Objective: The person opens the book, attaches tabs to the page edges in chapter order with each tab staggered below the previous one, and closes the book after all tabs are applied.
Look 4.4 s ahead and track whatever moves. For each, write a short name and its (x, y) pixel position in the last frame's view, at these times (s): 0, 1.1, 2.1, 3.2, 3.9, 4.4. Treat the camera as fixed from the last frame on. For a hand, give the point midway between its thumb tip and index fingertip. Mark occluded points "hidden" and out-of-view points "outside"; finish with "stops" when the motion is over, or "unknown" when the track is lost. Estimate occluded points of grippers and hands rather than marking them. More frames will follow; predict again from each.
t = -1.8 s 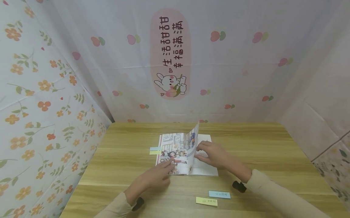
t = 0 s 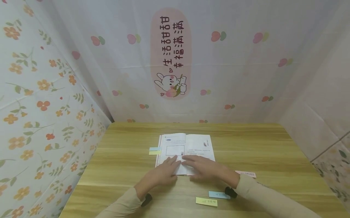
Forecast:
left hand: (180, 170) (191, 150) (190, 141) (189, 148) (190, 157) (190, 157)
right hand: (188, 171) (194, 170) (197, 167) stops

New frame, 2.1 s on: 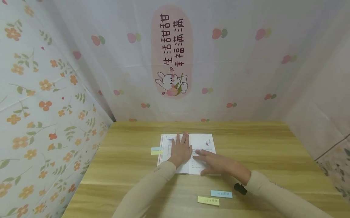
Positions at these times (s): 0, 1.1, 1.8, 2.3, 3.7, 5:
left hand: (191, 140) (191, 147) (191, 156) (191, 156) (189, 163) (186, 162)
right hand: (199, 166) (199, 165) (200, 165) (200, 165) (232, 163) (250, 178)

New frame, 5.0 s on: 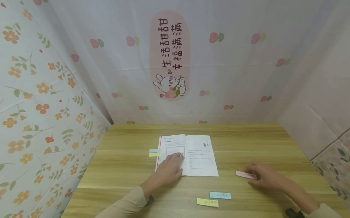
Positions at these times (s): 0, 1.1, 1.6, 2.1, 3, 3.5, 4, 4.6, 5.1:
pink sticky tab pad: (246, 175) (239, 172) (233, 168) (227, 165) (210, 163) (204, 162) (199, 163) (196, 165) (195, 165)
left hand: (184, 164) (184, 164) (182, 165) (183, 165) (185, 165) (189, 165) (194, 166) stops
right hand: (248, 179) (243, 174) (237, 170) (230, 168) (214, 166) (207, 166) (204, 167) (200, 168) (199, 169)

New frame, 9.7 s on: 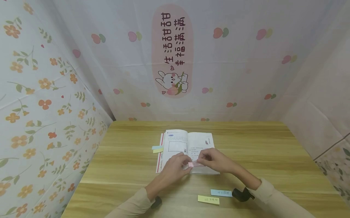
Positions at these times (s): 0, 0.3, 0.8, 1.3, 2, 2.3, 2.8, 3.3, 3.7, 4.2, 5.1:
pink sticky tab pad: (196, 164) (196, 164) (196, 165) (196, 165) (195, 170) (194, 175) (190, 183) (188, 187) stops
single pink sticky tab: (196, 163) (196, 162) (197, 162) (197, 162) (206, 152) (210, 150) (214, 148) (215, 147) (215, 146) (214, 148) (206, 151)
left hand: (194, 167) (193, 167) (194, 167) (194, 167) (191, 172) (189, 176) (186, 185) (183, 190) (183, 190) (186, 181) (195, 153)
right hand: (200, 164) (200, 163) (201, 164) (203, 163) (215, 154) (219, 153) (223, 150) (224, 149) (224, 148) (222, 149) (216, 154)

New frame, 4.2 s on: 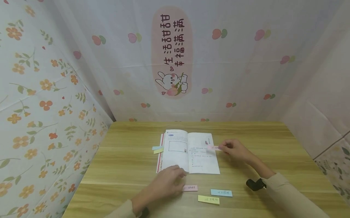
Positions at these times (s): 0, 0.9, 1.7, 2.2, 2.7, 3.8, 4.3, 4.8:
single pink sticky tab: (214, 148) (205, 151) (201, 151) (202, 152) (202, 154) (207, 153) (213, 152) (220, 155)
left hand: (186, 181) (195, 153) (197, 152) (199, 153) (199, 152) (203, 153) (208, 153) (214, 158)
right hand: (222, 149) (215, 154) (210, 155) (210, 155) (211, 156) (216, 156) (221, 153) (229, 155)

